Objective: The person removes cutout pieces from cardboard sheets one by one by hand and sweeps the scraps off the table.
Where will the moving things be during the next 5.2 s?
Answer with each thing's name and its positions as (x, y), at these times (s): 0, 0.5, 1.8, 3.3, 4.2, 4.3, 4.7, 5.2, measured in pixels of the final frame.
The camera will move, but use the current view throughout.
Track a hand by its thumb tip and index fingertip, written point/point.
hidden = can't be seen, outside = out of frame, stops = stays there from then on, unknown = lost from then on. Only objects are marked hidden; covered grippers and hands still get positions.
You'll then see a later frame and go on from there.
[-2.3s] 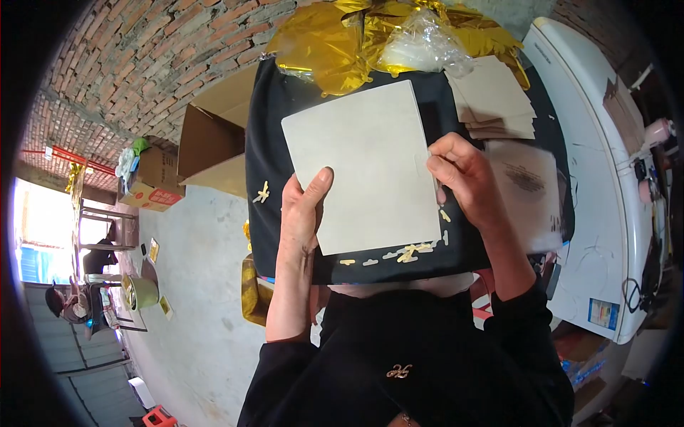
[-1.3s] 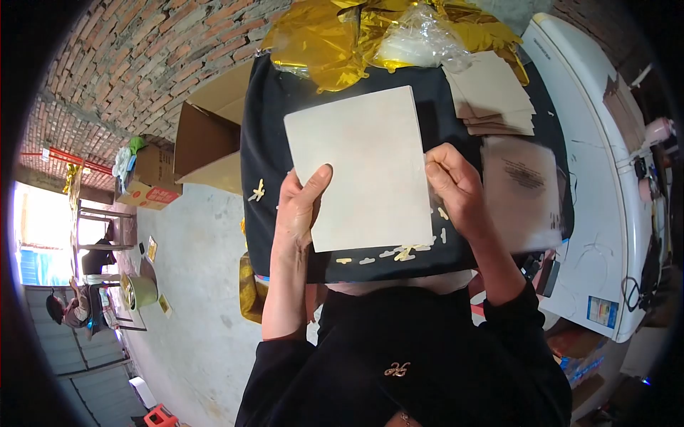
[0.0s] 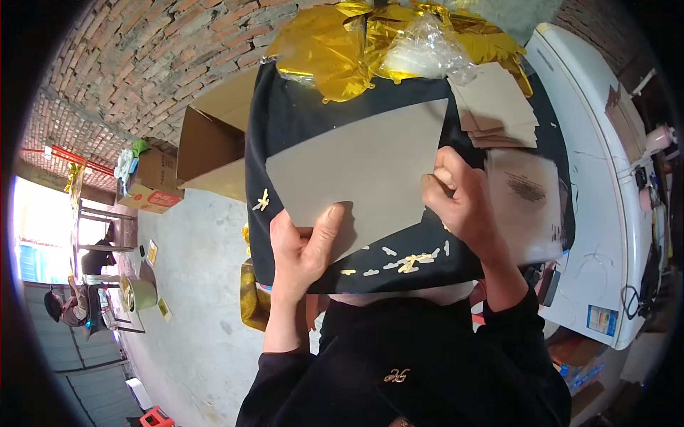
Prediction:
stack of beige cardboard sheets: (358, 176) (363, 187) (366, 185) (354, 140) (346, 131) (348, 131) (347, 133) (355, 133)
left hand: (338, 210)/(333, 203) (341, 213)/(336, 207) (328, 188)/(329, 169) (326, 168)/(326, 160) (342, 176)/(344, 161) (345, 180)/(347, 165) (345, 189)/(347, 191) (351, 192)/(350, 191)
right hand: (431, 180)/(441, 175) (433, 189)/(423, 176) (436, 181)/(401, 161) (439, 140)/(424, 135) (445, 147)/(432, 146) (434, 159)/(422, 155) (451, 164)/(447, 160) (462, 175)/(464, 165)

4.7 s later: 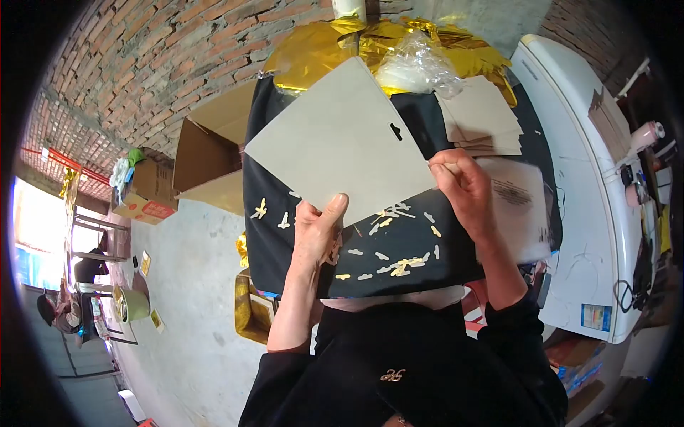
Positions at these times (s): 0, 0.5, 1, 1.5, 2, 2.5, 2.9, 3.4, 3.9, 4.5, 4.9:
stack of beige cardboard sheets: (342, 144) (349, 143) (353, 149) (392, 146) (495, 140) (478, 110) stops
small cardboard cutout scraps: (374, 235) (374, 235) (374, 235) (374, 235) (374, 235) (374, 235) (374, 235) (293, 233) (229, 238) (249, 232) (260, 237)
left hand: (340, 195)/(342, 197) (346, 197)/(345, 197) (343, 202)/(345, 195) (393, 184)/(396, 175) (388, 204)/(390, 200) (460, 274)/(471, 241) (455, 254)/(458, 225) (199, 228)/(187, 214) (306, 243)/(307, 219) (296, 248)/(289, 219) (277, 213)/(266, 191)
right hand: (437, 170)/(433, 166) (447, 179)/(448, 170) (466, 151)/(464, 147) (437, 179)/(421, 171) (528, 128)/(522, 126) (497, 90)/(501, 83) (427, 206)/(420, 179) (427, 205)/(428, 187) (404, 213)/(419, 184) (375, 242)/(371, 210) (357, 181)/(358, 157)

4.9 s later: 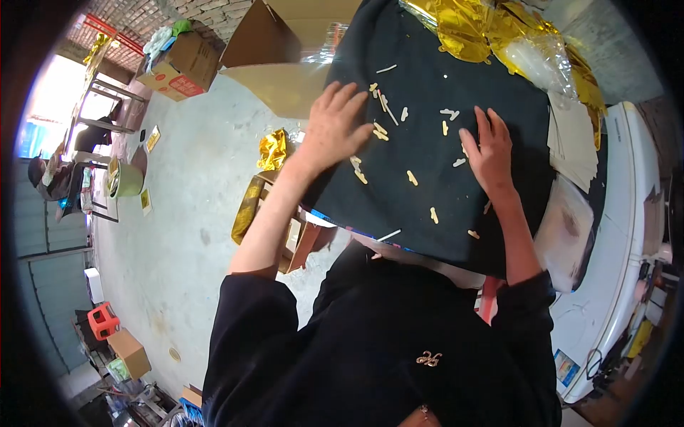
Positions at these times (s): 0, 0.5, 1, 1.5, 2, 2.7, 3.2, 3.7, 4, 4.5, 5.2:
small cardboard cutout scraps: (395, 144) (401, 150) (397, 144) (394, 161) (394, 173) (395, 196) (388, 204) (387, 208) (362, 223) hidden hidden
left hand: (366, 124)/(365, 94) (350, 176)/(360, 153) (364, 110)/(374, 101) (354, 166)/(376, 163) (362, 117)/(372, 91) (408, 159)/(414, 137) (382, 223)/(394, 204) (375, 236)/(380, 220) (358, 263)/(366, 261) (309, 195)/(321, 180) (321, 250)/(309, 249)
right hand: (465, 133)/(478, 112) (426, 142)/(426, 120) (421, 121)/(414, 102) (435, 109)/(424, 96) (407, 197)/(385, 186) (484, 161)/(480, 144) (508, 206)/(511, 187) (472, 213)/(468, 193) (416, 253)/(406, 245) (348, 248)/(344, 238) (399, 290)/(391, 290)

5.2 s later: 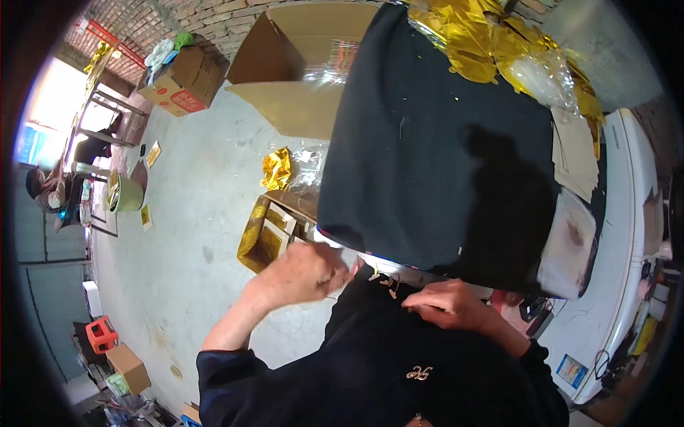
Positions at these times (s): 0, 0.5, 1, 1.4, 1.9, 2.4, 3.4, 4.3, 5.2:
left hand: (345, 275)/(332, 274) (404, 128)/(394, 118) (320, 111)/(320, 112) (328, 131)/(317, 107) (384, 111)/(358, 79) (361, 101)/(343, 88) (348, 104)/(342, 108) (396, 116)/(392, 82) (477, 248)/(492, 211)
right hand: (422, 310)/(415, 311) (436, 212)/(431, 203) (431, 268)/(418, 256) (390, 331)/(372, 317) (429, 78)/(435, 56) (431, 49)/(430, 45) (323, 133)/(323, 129) (492, 302)/(513, 278) (583, 294)/(575, 303)

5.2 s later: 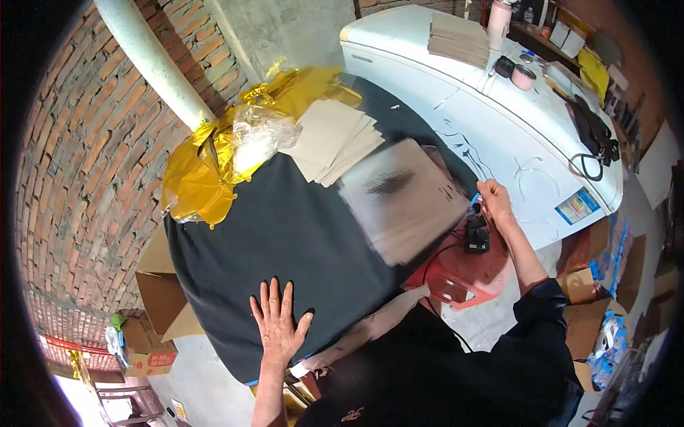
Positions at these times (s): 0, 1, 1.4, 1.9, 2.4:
right hand: (478, 182)/(484, 197) (397, 113)/(391, 113) (395, 109)/(389, 113) (406, 117)/(405, 128) (368, 376)/(326, 380)

